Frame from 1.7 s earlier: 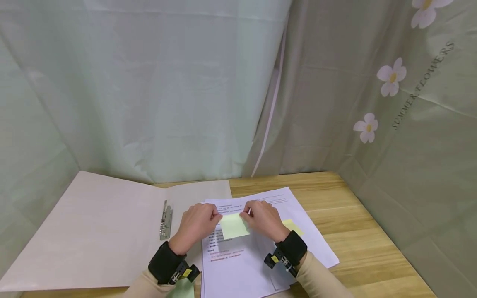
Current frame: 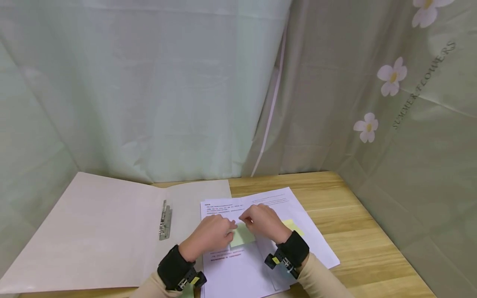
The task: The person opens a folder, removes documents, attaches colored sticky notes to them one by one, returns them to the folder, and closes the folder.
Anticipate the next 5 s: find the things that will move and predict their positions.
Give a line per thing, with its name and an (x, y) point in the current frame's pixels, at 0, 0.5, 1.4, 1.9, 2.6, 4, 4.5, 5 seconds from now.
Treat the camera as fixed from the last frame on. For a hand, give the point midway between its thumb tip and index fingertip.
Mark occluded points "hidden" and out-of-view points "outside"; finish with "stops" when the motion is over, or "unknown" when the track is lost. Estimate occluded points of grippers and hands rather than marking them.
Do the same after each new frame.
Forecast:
left hand: (221, 235) (217, 241) (229, 241) (220, 244) (219, 246) (217, 249) (223, 242) (218, 244)
right hand: (235, 221) (229, 230) (244, 234) (245, 231) (249, 232) (246, 234) (246, 233) (233, 237)

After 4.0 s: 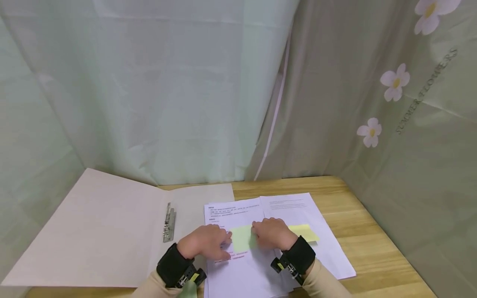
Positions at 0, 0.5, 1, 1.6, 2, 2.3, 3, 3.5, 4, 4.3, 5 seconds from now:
left hand: (221, 252) (226, 245) (222, 247) (229, 244) (222, 248) (216, 249) stops
right hand: (249, 237) (249, 236) (236, 240) (249, 237) (249, 236) (250, 237) (291, 194) (312, 214) (314, 220) (313, 221) unknown

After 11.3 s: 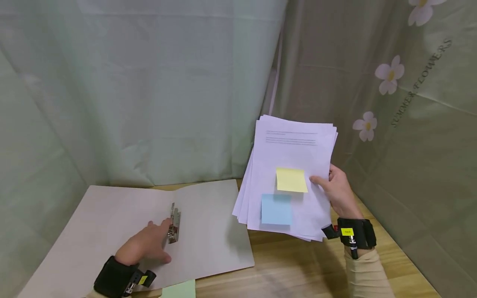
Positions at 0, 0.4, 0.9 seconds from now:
pale folder with metal clip: (151, 235) (179, 238) hidden
left hand: (163, 242) (188, 243) unknown

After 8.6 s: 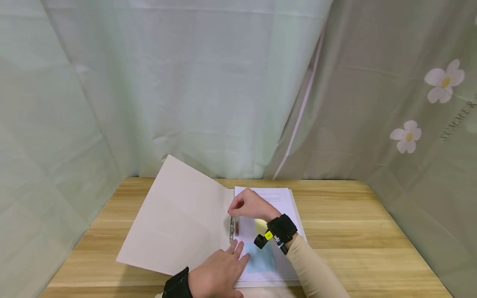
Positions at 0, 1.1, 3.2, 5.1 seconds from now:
left hand: (238, 278) (238, 276) (235, 296) unknown
right hand: (220, 216) (219, 231) (221, 242) (232, 233)

